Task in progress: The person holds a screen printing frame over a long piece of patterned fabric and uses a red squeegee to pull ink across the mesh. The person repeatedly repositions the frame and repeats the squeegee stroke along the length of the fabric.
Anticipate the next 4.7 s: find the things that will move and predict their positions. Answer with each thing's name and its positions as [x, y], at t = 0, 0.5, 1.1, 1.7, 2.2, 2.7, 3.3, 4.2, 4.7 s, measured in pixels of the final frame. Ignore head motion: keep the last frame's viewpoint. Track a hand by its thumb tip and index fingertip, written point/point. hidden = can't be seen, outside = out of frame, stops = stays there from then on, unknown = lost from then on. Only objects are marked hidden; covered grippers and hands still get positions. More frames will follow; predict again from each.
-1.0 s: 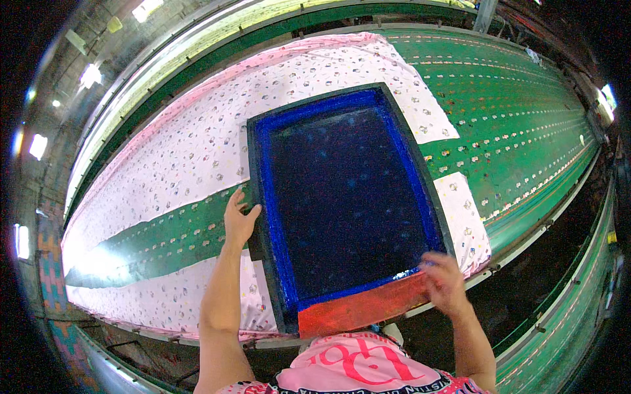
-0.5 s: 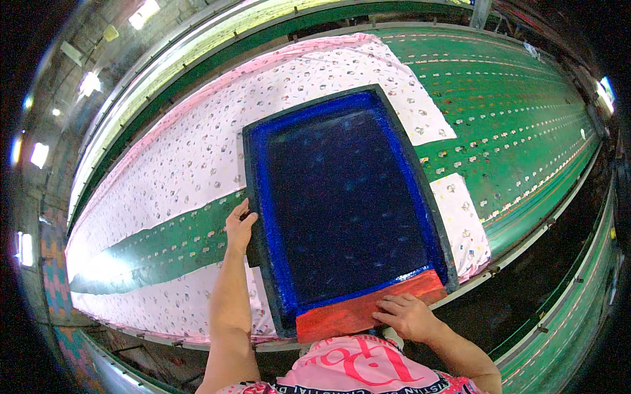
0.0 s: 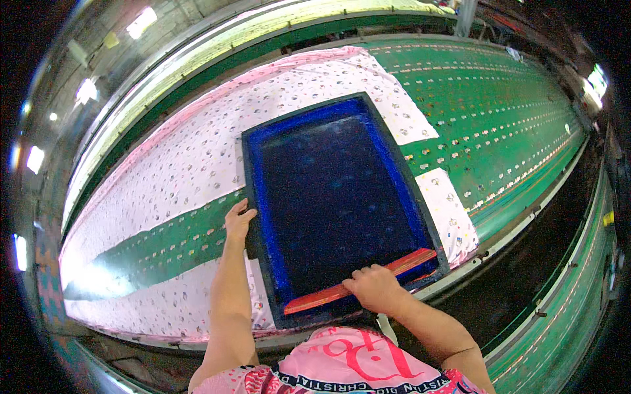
blue screen printing frame: [335, 205] [336, 200] [333, 200] [333, 200] [333, 200] [333, 200] [333, 200] [336, 204] [318, 203]
red squeegee: [361, 285] [366, 294] [326, 177] [313, 118] [329, 164] [365, 272] [359, 295] [367, 291] [355, 295]
left hand: [257, 211]/[247, 198] [267, 207]/[258, 195] [261, 212]/[246, 199] [257, 215]/[242, 203] [252, 207]/[240, 200] [272, 277]/[267, 272] outside [269, 238]/[257, 239] [244, 244]/[235, 244]
right hand: [359, 291]/[353, 285] [379, 297]/[362, 289] [330, 180]/[317, 175] [315, 121]/[305, 118] [331, 168]/[325, 168] [369, 273]/[357, 268] [366, 311]/[361, 287] [448, 214]/[442, 203] [459, 193]/[442, 175]

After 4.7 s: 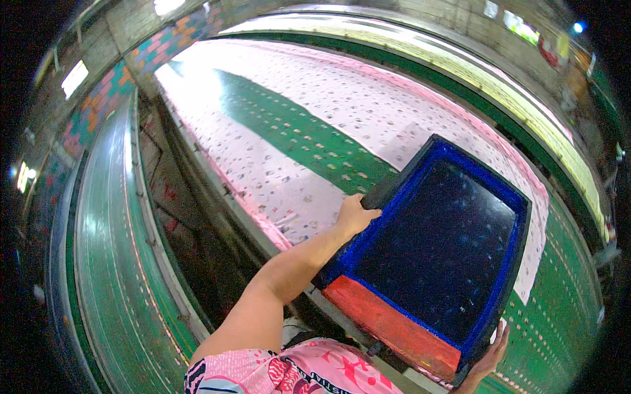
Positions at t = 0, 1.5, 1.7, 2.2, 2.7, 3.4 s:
blue screen printing frame: [439, 251] [135, 159] [126, 154] [120, 143] [125, 118] [127, 103]
red squeegee: [390, 327] [148, 188] [141, 178] [132, 155] [134, 128] [134, 110]
left hand: [378, 213]/[369, 205] [107, 198]/[105, 200] [102, 196]/[100, 197] [101, 181]/[100, 182] [106, 146]/[105, 147] [111, 125]/[110, 126]
right hand: [504, 344]/[507, 325] [181, 132]/[180, 137] [167, 127]/[164, 134] [147, 117]/[144, 123] [149, 100]/[145, 104] [145, 89]/[142, 93]

